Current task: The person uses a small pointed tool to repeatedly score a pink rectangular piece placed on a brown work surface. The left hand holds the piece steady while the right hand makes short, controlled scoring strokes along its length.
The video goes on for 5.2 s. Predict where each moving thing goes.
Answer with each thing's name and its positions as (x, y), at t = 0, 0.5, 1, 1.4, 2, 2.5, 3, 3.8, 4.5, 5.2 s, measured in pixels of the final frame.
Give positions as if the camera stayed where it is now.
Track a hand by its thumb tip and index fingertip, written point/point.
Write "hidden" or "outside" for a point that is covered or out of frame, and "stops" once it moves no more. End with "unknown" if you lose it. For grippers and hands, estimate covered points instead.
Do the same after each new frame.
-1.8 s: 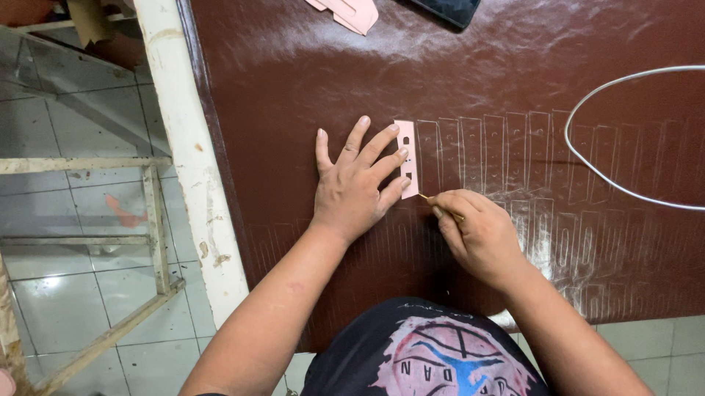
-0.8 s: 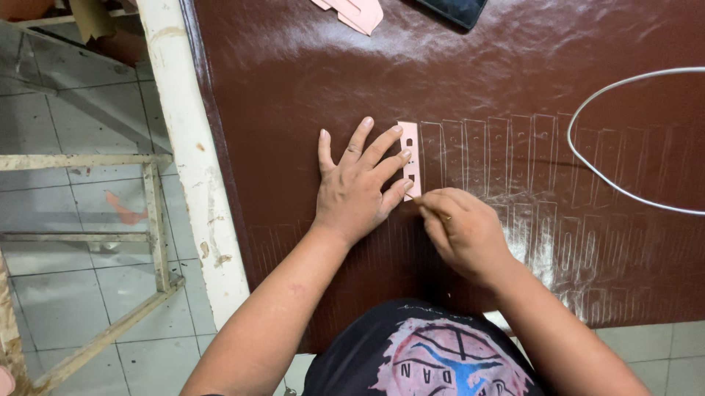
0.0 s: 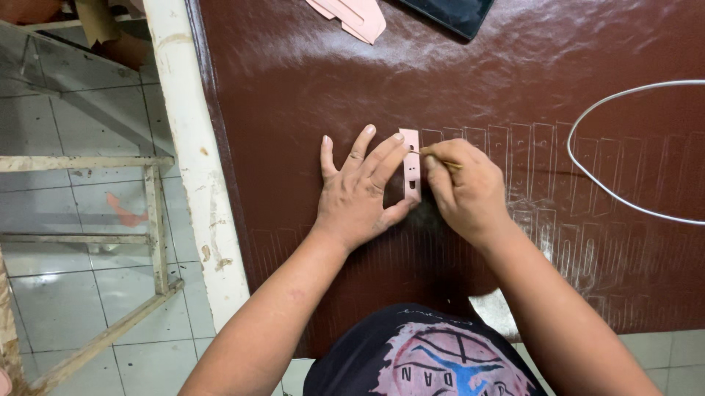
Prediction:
pink rectangular template with holes: (411, 166) (411, 166) (413, 166) (412, 167) (412, 166) (412, 166) (413, 166) (398, 166) (387, 166) (387, 166)
thin brass pointed tool: (434, 157) (426, 148) (440, 151) (437, 157) (439, 193) (435, 200) (439, 181) (476, 192) (470, 205) (470, 206)
left hand: (415, 204)/(406, 146) (414, 204)/(410, 163) (416, 205)/(410, 163) (415, 205)/(410, 161) (415, 206)/(407, 162) (415, 206)/(407, 161) (415, 206)/(408, 164) (400, 205)/(394, 162) (386, 198)/(382, 165) (386, 197)/(382, 163)
right hand: (429, 159)/(427, 153) (418, 149)/(416, 140) (432, 149)/(431, 145) (428, 155)/(429, 150) (432, 194)/(432, 189) (429, 204)/(428, 194) (435, 181)/(432, 176) (477, 191)/(472, 188) (468, 200)/(469, 195) (468, 201)/(469, 195)

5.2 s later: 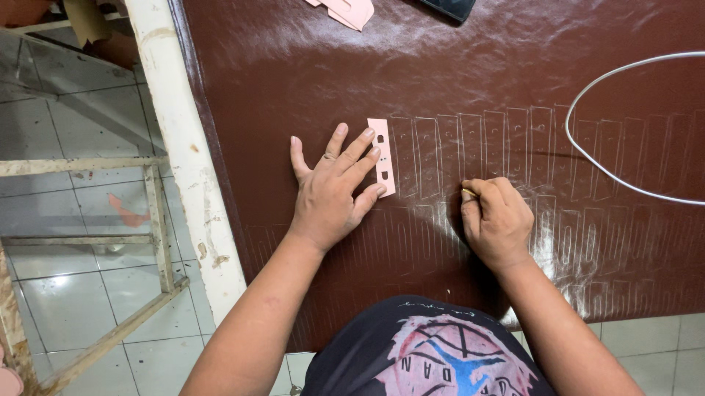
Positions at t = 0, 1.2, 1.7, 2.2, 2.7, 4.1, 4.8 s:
thin brass pointed tool: (468, 195) (444, 137) (404, 120) (399, 124) (409, 130) (407, 214) (404, 193)
left hand: (383, 188)/(378, 155) (386, 192)/(381, 159) (386, 192)/(383, 158) (387, 190)/(383, 160) (390, 191)/(384, 160) (389, 184)/(386, 159) (396, 199)/(378, 134)
right hand: (466, 190)/(467, 184) (444, 139)/(439, 132) (401, 120)/(397, 112) (394, 128)/(394, 120) (406, 135)/(408, 129) (405, 221)/(400, 212) (401, 198)/(398, 188)

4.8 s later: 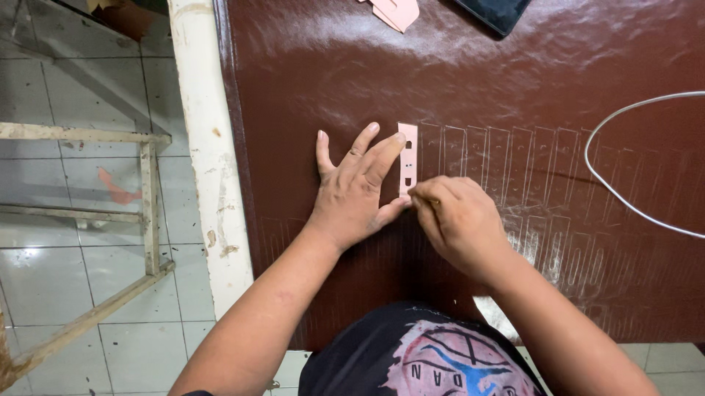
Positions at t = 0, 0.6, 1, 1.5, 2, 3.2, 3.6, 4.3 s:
thin brass pointed tool: (421, 199) (431, 155) (422, 133) (433, 150) (433, 153) (435, 194) (433, 183) (472, 185)
left hand: (409, 204)/(401, 137) (410, 205)/(405, 165) (408, 203)/(403, 167) (407, 206)/(405, 164) (406, 206)/(403, 165) (406, 205)/(404, 165) (410, 205)/(405, 165) (400, 204)/(398, 162)
right hand: (418, 204)/(417, 194) (426, 156)/(426, 151) (416, 133)/(417, 127) (427, 150)/(427, 145) (425, 155)/(426, 147) (430, 198)/(427, 190) (428, 183)/(427, 176) (470, 189)/(467, 180)

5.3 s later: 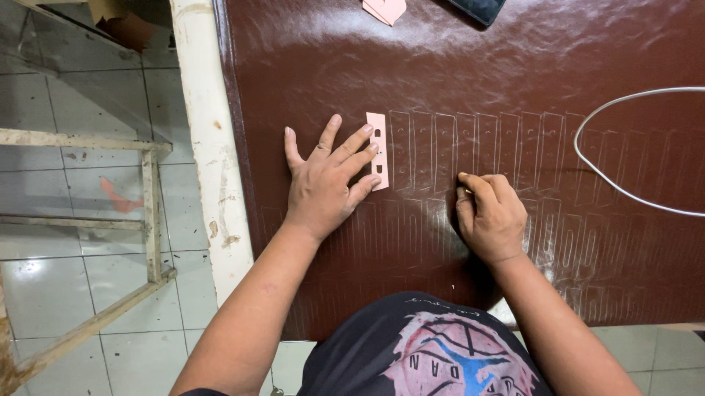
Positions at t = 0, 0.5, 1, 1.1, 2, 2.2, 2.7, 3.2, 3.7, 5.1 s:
thin brass pointed tool: (466, 190) (467, 192) (436, 123) (425, 117) (402, 117) (397, 122) (403, 144) (416, 199) (402, 205) (398, 147)
left hand: (379, 181)/(376, 151) (380, 183)/(376, 154) (381, 181)/(379, 152) (381, 183)/(380, 153) (382, 182)/(379, 153) (381, 183)/(380, 155) (383, 183)/(380, 156) (383, 181)/(381, 157) (382, 180)/(380, 156) (389, 193)/(375, 130)
right hand: (462, 188)/(462, 176) (462, 189)/(463, 176) (439, 123)/(434, 115) (426, 120)/(423, 110) (400, 119)/(394, 110) (395, 131)/(392, 120) (403, 153)/(402, 142) (413, 207)/(409, 195) (400, 214)/(396, 204) (395, 154)/(390, 144)

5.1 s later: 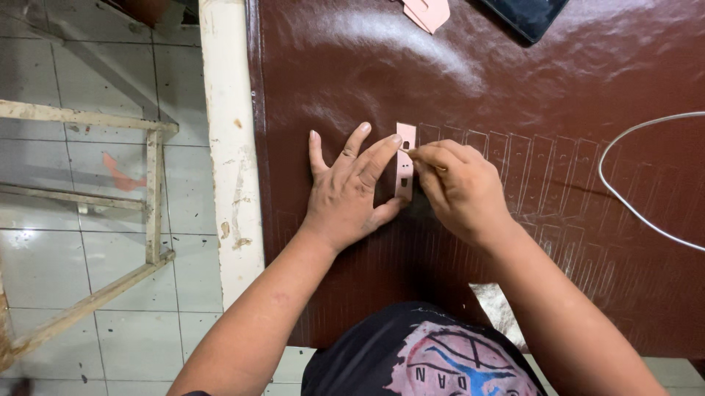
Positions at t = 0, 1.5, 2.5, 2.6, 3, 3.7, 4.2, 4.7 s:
thin brass pointed tool: (422, 160) (442, 178) (439, 158) (442, 172) (427, 198) (436, 178) (422, 183) (483, 233)
left hand: (406, 204)/(399, 139) (407, 204)/(401, 165) (407, 205)/(403, 164) (406, 205)/(402, 166) (406, 204)/(401, 164) (404, 204)/(400, 167) (406, 197)/(399, 163) (390, 189)/(384, 151)
right hand: (418, 166)/(414, 156) (437, 180)/(434, 174) (433, 161)/(432, 155) (435, 172)/(436, 168) (424, 203)/(423, 195) (432, 180)/(429, 172) (417, 184)/(417, 175) (482, 234)/(487, 213)

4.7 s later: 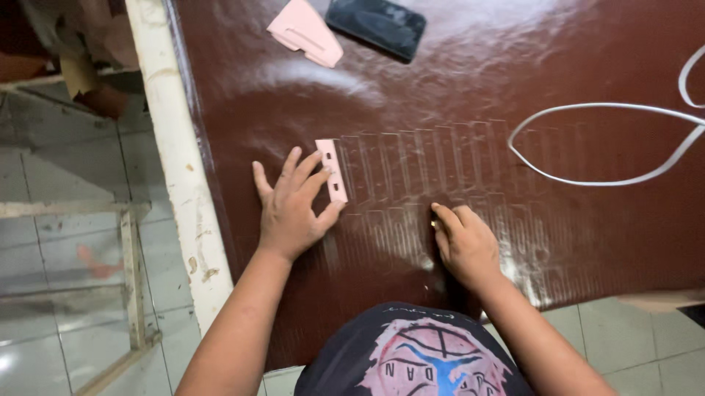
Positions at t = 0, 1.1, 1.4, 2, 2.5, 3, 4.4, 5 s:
thin brass pointed tool: (435, 223) (453, 231) (455, 233) (452, 232) (379, 216) (342, 204) (373, 150) (339, 138)
left hand: (343, 202)/(329, 172) (292, 292)/(266, 261) (293, 290)/(266, 260) (292, 296)/(266, 264) (296, 283)/(279, 264) (334, 196)/(329, 163) (335, 201)/(331, 169) (334, 202)/(331, 171)
right hand: (435, 225)/(433, 205) (443, 220)/(443, 204) (441, 219)/(440, 205) (442, 223)/(441, 206) (373, 213)/(366, 197) (336, 204)/(327, 181) (372, 148)/(369, 145) (328, 137)/(326, 129)

